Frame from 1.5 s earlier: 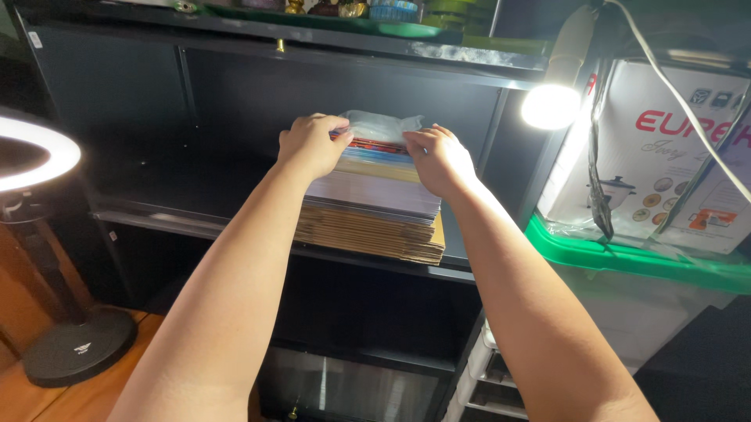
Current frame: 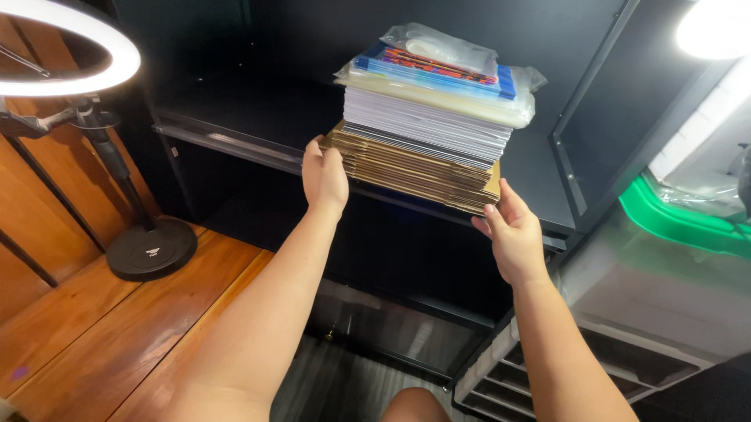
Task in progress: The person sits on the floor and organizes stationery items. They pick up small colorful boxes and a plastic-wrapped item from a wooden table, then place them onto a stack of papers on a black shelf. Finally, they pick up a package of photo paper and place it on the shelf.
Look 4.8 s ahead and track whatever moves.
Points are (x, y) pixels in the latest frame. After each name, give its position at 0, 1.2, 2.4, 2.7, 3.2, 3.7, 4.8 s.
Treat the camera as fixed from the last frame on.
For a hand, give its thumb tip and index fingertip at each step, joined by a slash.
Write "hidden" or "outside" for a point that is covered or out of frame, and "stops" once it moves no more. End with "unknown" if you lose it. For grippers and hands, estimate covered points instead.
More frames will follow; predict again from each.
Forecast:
stack of brown envelopes, paper and wrapped stationery: (425, 127) (216, 79) (213, 103) stops
left hand: (333, 153)/(321, 137) (142, 102)/(128, 92) (251, 287)/(236, 267) outside/(168, 402) outside outside outside
right hand: (489, 207)/(505, 180) (268, 147)/(293, 128) (249, 230)/(247, 218) (230, 308)/(227, 301) outside outside outside

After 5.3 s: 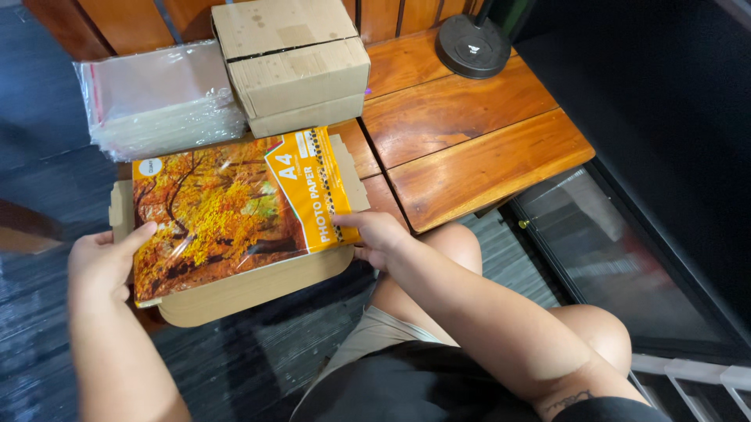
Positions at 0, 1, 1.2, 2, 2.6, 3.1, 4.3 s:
orange A4 photo paper pack: (241, 213) (360, 220) (402, 213) (367, 196) (446, 200) (493, 160) (500, 154)
stack of flat cardboard box blanks: (252, 277) (374, 285) (411, 278) (376, 279) (446, 262) (483, 214) (488, 204)
left hand: (157, 223)/(140, 238) (282, 241)/(269, 241) (324, 232)/(314, 226) (292, 213)/(280, 208) (386, 191)/(352, 180) (446, 145)/(420, 130) (489, 202)/(485, 166)
right hand: (332, 219)/(335, 215) (447, 236)/(448, 231) (487, 231)/(493, 230) (468, 243)/(470, 226) (527, 227)/(535, 226) (561, 203)/(565, 207) (598, 312)/(602, 322)

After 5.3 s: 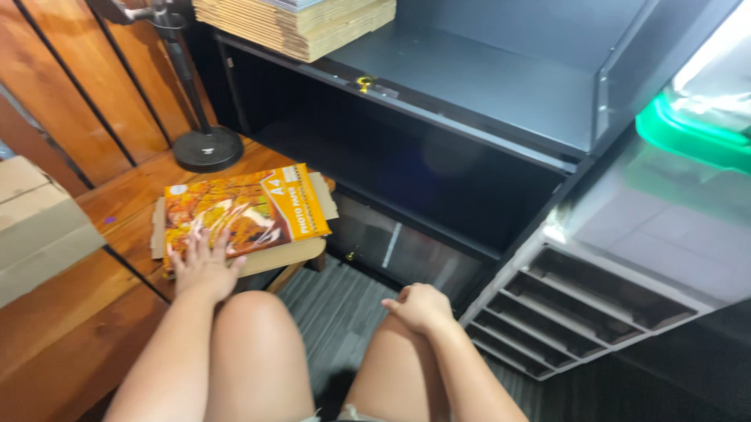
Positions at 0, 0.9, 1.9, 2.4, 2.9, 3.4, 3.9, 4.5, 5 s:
orange A4 photo paper pack: (244, 216) (244, 216) (242, 213) (241, 216) (238, 212) (236, 210) (241, 219) (345, 121) (447, 88)
left hand: (243, 257)/(226, 229) (242, 261)/(226, 235) (182, 261)/(164, 249) (174, 262)/(166, 258) (171, 253)/(165, 257) (175, 253)/(170, 250) (173, 268)/(177, 254) (258, 153)/(258, 133) (369, 83)/(366, 76)
right hand: (384, 304)/(398, 308) (389, 298)/(396, 301) (324, 223)/(328, 217) (315, 220)/(322, 222) (312, 221)/(315, 224) (309, 225)/(310, 217) (328, 238)/(325, 231) (476, 189)/(478, 166) (539, 150)/(543, 139)

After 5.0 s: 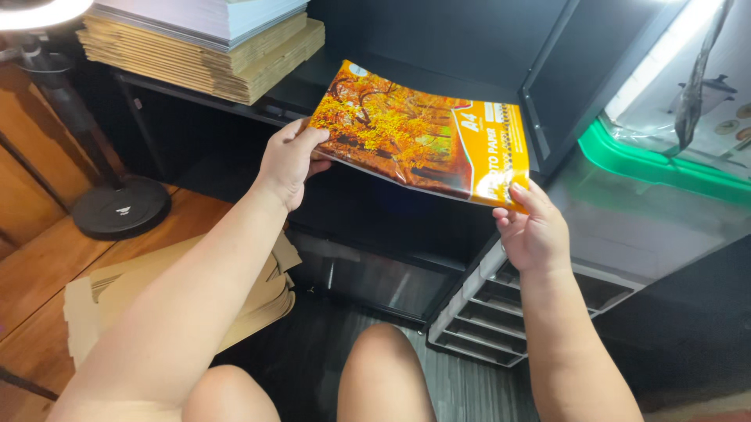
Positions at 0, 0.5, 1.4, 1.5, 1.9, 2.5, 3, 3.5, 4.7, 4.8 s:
orange A4 photo paper pack: (420, 135) (416, 130) (413, 108) (413, 106) (415, 106) (360, 148) stops
stack of flat cardboard box blanks: (176, 299) (176, 299) (176, 299) (176, 299) (176, 299) (176, 299) (176, 299) (187, 295) (207, 276) (214, 275)
left hand: (328, 129)/(320, 117) (341, 127)/(326, 117) (340, 117)/(336, 107) (339, 114)/(335, 107) (338, 116)/(335, 106) (349, 257)/(346, 237) (235, 333)/(220, 309) (227, 359)/(205, 308) (179, 255)/(179, 257) (182, 233)/(174, 238)
right hand: (509, 183)/(508, 170) (502, 173)/(514, 163) (478, 154)/(484, 142) (478, 153)/(483, 141) (478, 151)/(484, 141) (387, 216)/(375, 210) (259, 337)/(249, 350) (306, 285)/(304, 283) (275, 309)/(270, 304) (272, 312)/(269, 309)

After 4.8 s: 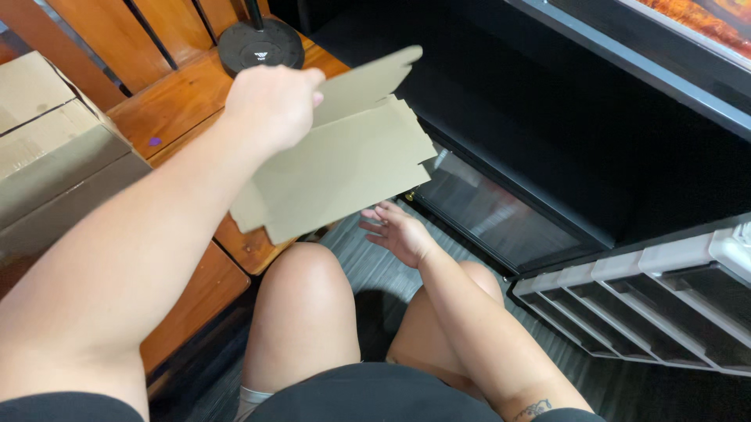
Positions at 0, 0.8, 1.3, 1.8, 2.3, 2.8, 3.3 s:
stack of flat cardboard box blanks: (334, 152) (323, 133) (296, 165) (257, 151) (259, 174) (293, 173) (298, 172)
left hand: (314, 94)/(305, 98) (250, 30)/(223, 23) (182, 135)/(185, 131) (156, 157)/(155, 147) (213, 104)/(196, 100) (285, 54)/(291, 51) (288, 59)/(290, 50)
right hand: (377, 209)/(374, 203) (389, 196)/(376, 192) (408, 201)/(406, 174) (336, 202)/(326, 149) (315, 197)/(308, 154) (319, 190)/(309, 146) (326, 189)/(314, 147)

